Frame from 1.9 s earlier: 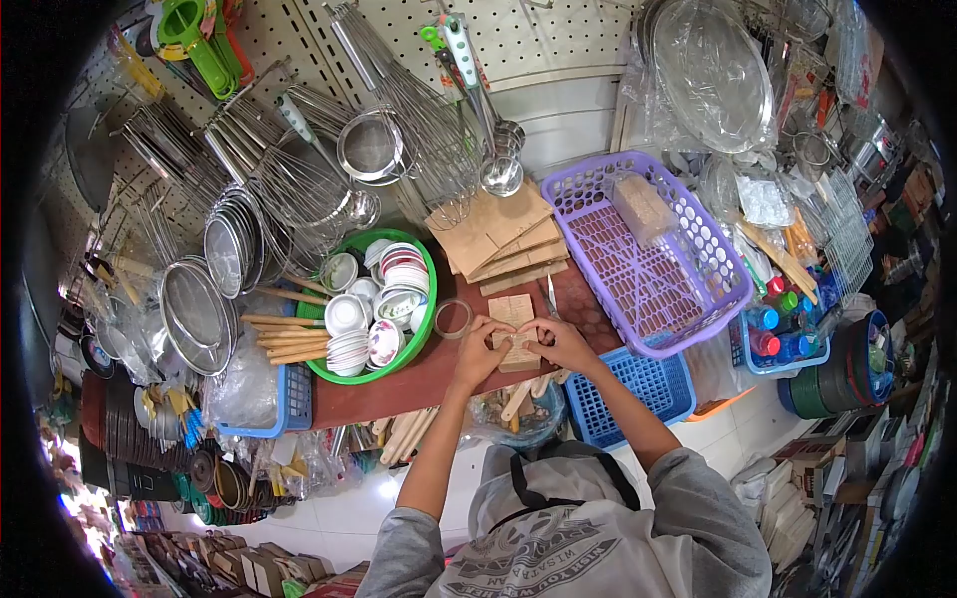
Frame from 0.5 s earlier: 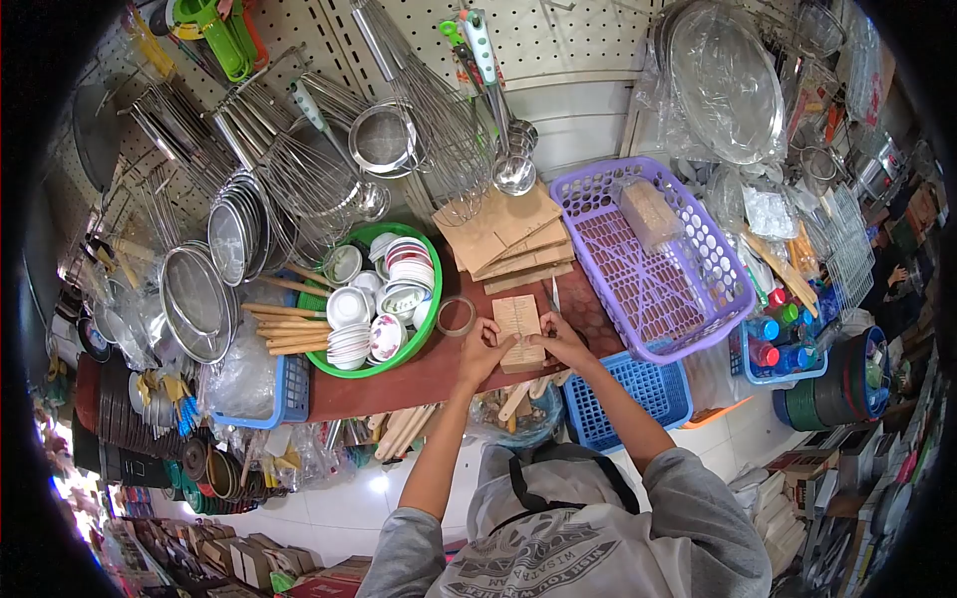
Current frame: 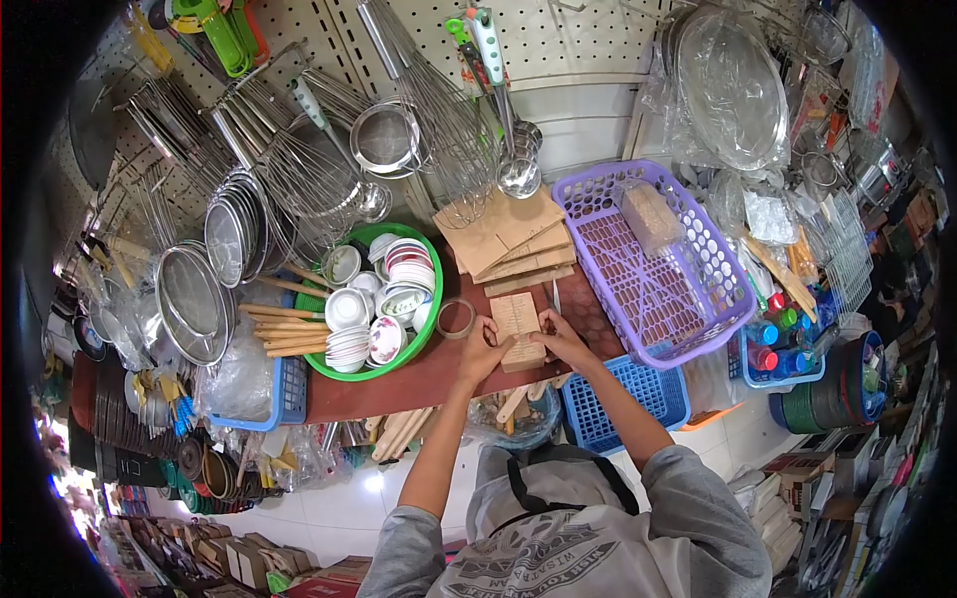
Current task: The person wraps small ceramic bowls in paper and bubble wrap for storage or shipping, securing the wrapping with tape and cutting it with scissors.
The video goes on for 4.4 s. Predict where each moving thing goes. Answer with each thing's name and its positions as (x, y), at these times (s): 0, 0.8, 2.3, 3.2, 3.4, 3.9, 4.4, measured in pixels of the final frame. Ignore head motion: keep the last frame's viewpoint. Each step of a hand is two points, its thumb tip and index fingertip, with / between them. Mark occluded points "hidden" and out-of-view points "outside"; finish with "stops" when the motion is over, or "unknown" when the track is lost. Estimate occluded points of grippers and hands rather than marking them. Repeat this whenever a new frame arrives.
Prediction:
clear bubble wrap sheet: hidden hidden (212, 395) (205, 386) (200, 390) (202, 419) (227, 450)
left hand: (512, 336)/(495, 332) (507, 337)/(497, 330) (250, 442)/(247, 438) (212, 403)/(231, 401) (212, 413)/(223, 402) (223, 436)/(220, 421) (243, 453)/(236, 432)
right hand: (527, 336)/(542, 330) (529, 336)/(542, 333) (262, 436)/(250, 427) (242, 391)/(231, 379) (237, 392)/(216, 371) (237, 424)/(235, 416) (253, 437)/(235, 428)

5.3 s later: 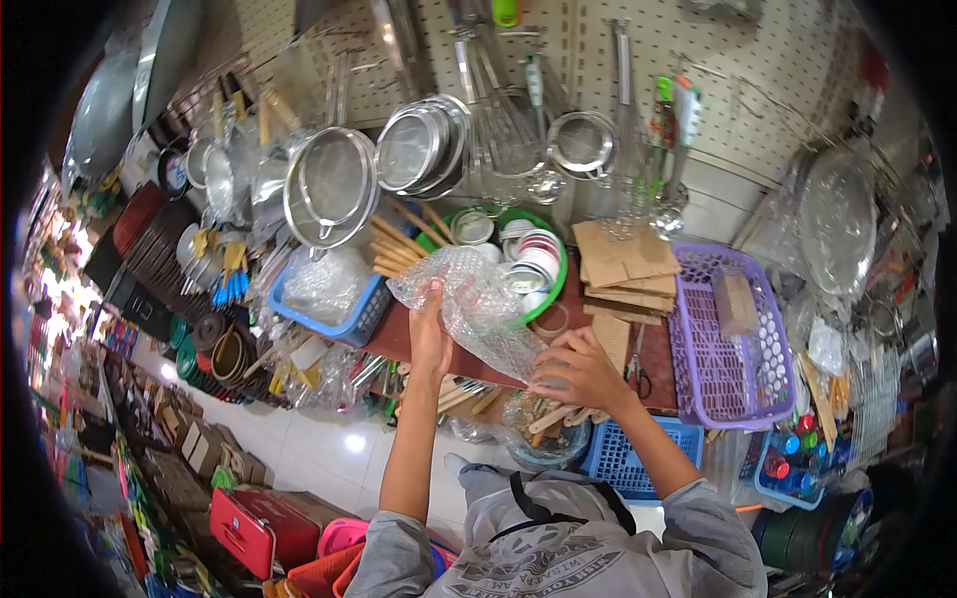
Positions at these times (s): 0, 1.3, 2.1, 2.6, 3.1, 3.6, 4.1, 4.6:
small brown cardboard box: (610, 341) (610, 341) (610, 341) (598, 348) (590, 355) (597, 359) (652, 334) (613, 376)
clear bubble wrap sheet: (476, 306) (600, 347) (586, 338) (590, 335) (584, 340) (586, 343) (580, 332) (596, 305)
left hand: (435, 283)/(442, 269) (583, 345)/(582, 331) (569, 337)/(569, 332) (586, 365)/(576, 343) (578, 375)/(567, 348) (577, 378)/(568, 354) (570, 344)/(569, 334) (587, 314)/(590, 308)
right hand: (537, 392)/(540, 379) (626, 313)/(628, 315) (628, 332)/(637, 323) (604, 358)/(623, 336) (597, 371)/(621, 335) (595, 373)/(624, 336) (646, 348)/(678, 311) (619, 392)/(608, 343)

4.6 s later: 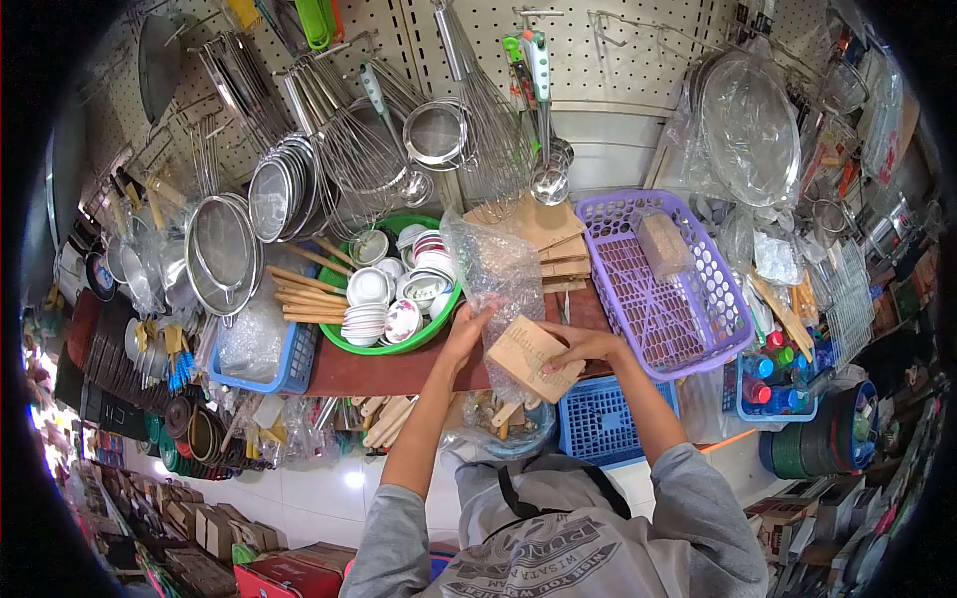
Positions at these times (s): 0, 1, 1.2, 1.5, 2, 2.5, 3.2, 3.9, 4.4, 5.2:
small brown cardboard box: (535, 359) (532, 343) (521, 351) (528, 365) (523, 354) (535, 366) (508, 357) stops
clear bubble wrap sheet: (498, 292) (507, 287) (512, 290) (512, 293) (508, 297) (508, 306) (512, 309) (503, 324) stops
left hand: (494, 302)/(498, 294) (495, 381)/(490, 357) (484, 379)/(482, 356) (477, 379)/(478, 356) (494, 383)/(475, 350) (492, 380)/(474, 346) (482, 388)/(474, 353) (485, 386)/(461, 348) (493, 405)/(470, 356) (490, 394)/(479, 361)
right hand: (545, 375)/(524, 326) (539, 354)/(534, 315) (531, 361)/(516, 324) (540, 375)/(519, 341) (532, 355)/(526, 338) (543, 365)/(538, 342) (519, 362)/(497, 341) (537, 354)/(523, 338) (541, 359)/(529, 345) (528, 354)/(519, 339)

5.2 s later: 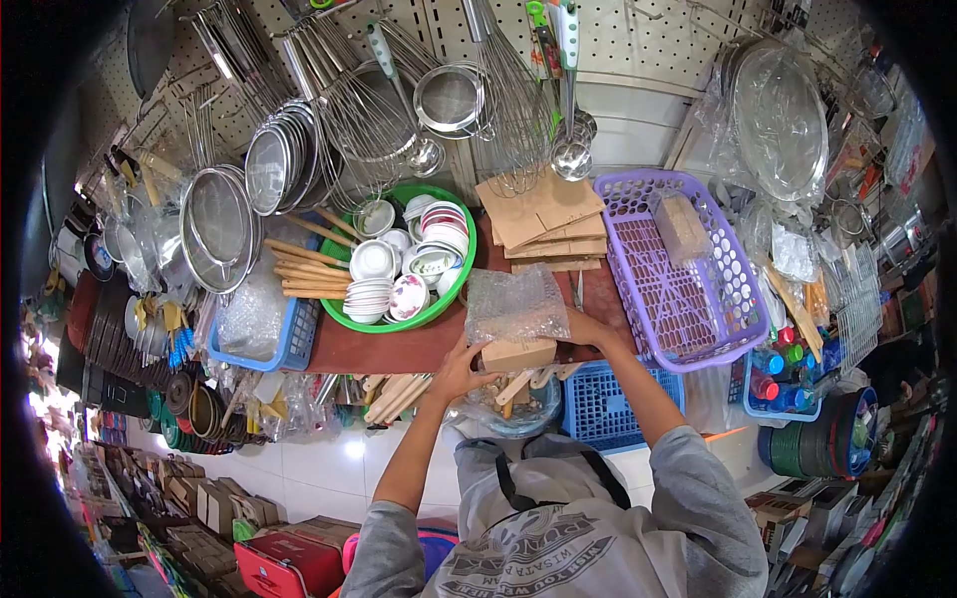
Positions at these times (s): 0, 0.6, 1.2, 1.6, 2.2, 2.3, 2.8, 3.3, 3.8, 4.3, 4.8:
clear bubble wrap sheet: (516, 308) (487, 330) (497, 336) (514, 319) (524, 305) (524, 301) (518, 309) (507, 316) (506, 335) (502, 337) (498, 344)
left hand: (498, 376)/(487, 340) (493, 373)/(468, 362) (486, 353)/(477, 336) (494, 332)/(489, 324) (507, 378)/(501, 319) (509, 373)/(501, 318) (507, 380)/(502, 325) (500, 375)/(485, 323) (493, 345)/(481, 320) (493, 345)/(463, 302) (466, 348)/(467, 335)
right hand: (540, 335)/(530, 319) (536, 370)/(527, 319) (533, 367)/(526, 323) (530, 349)/(531, 328) (531, 349)/(535, 323) (531, 342)/(537, 326) (524, 286)/(530, 274) (511, 296)/(503, 290) (534, 344)/(513, 337) (533, 363)/(512, 356) (530, 366)/(510, 355)

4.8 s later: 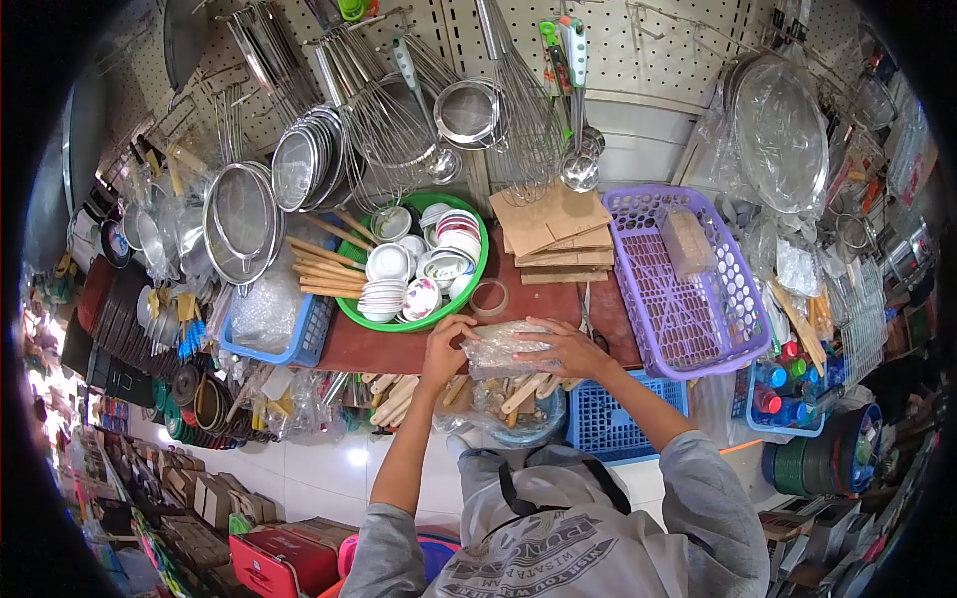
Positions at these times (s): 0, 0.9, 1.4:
left hand: (474, 350)/(476, 336) (510, 381)/(514, 328) (502, 377)/(518, 347)

